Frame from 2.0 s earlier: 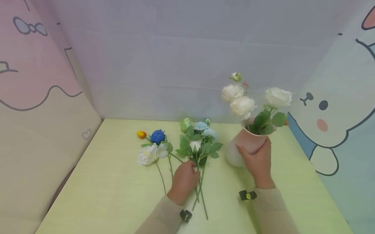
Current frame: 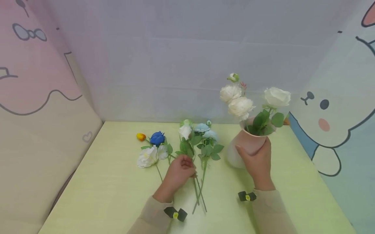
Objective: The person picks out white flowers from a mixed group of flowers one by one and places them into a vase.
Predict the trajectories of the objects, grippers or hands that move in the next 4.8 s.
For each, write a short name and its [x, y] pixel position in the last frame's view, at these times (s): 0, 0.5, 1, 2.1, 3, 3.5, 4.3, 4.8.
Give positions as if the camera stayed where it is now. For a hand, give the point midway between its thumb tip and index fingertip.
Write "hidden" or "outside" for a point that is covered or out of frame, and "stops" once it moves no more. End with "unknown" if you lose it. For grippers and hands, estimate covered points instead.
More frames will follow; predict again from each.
white rose with leafy stem: [185, 133] [174, 129] [162, 126] [156, 134] [175, 111] [189, 97] [217, 91] [236, 91]
left hand: [193, 165] [192, 158] [185, 155] [194, 149] [217, 127] [225, 116] [238, 113] [245, 118]

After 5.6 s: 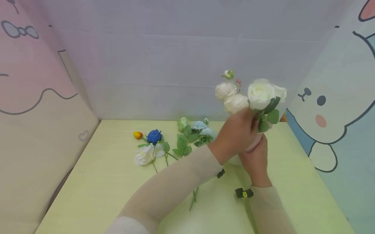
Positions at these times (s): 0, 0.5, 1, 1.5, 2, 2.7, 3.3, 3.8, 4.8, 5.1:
white rose with leafy stem: [261, 94] [280, 109] [279, 118] [259, 118] stops
left hand: [257, 119] [261, 125] [259, 127] [244, 124] [214, 128] [175, 146] [156, 165] [152, 170] stops

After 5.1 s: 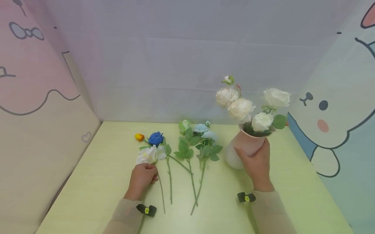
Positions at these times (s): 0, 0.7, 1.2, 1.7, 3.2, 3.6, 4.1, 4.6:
white iris with yellow center: [149, 155] [151, 153] [143, 145] [140, 145] [166, 141] [174, 126] [184, 114] [190, 110]
left hand: [155, 170] [156, 167] [154, 158] [155, 158] [183, 157] [194, 142] [207, 128] [213, 121]

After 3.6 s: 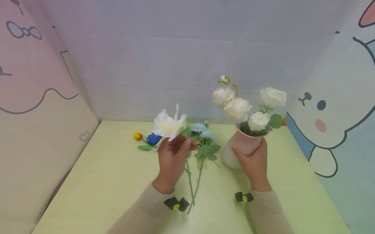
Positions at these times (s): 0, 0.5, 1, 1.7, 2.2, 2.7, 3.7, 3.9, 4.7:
white iris with yellow center: [169, 125] [179, 113] [186, 109] [194, 107] [214, 111] [235, 117] [250, 123] [254, 126] [255, 135]
left hand: [190, 141] [202, 127] [209, 121] [218, 116] [225, 127] [230, 128] [249, 131] [248, 132] unknown

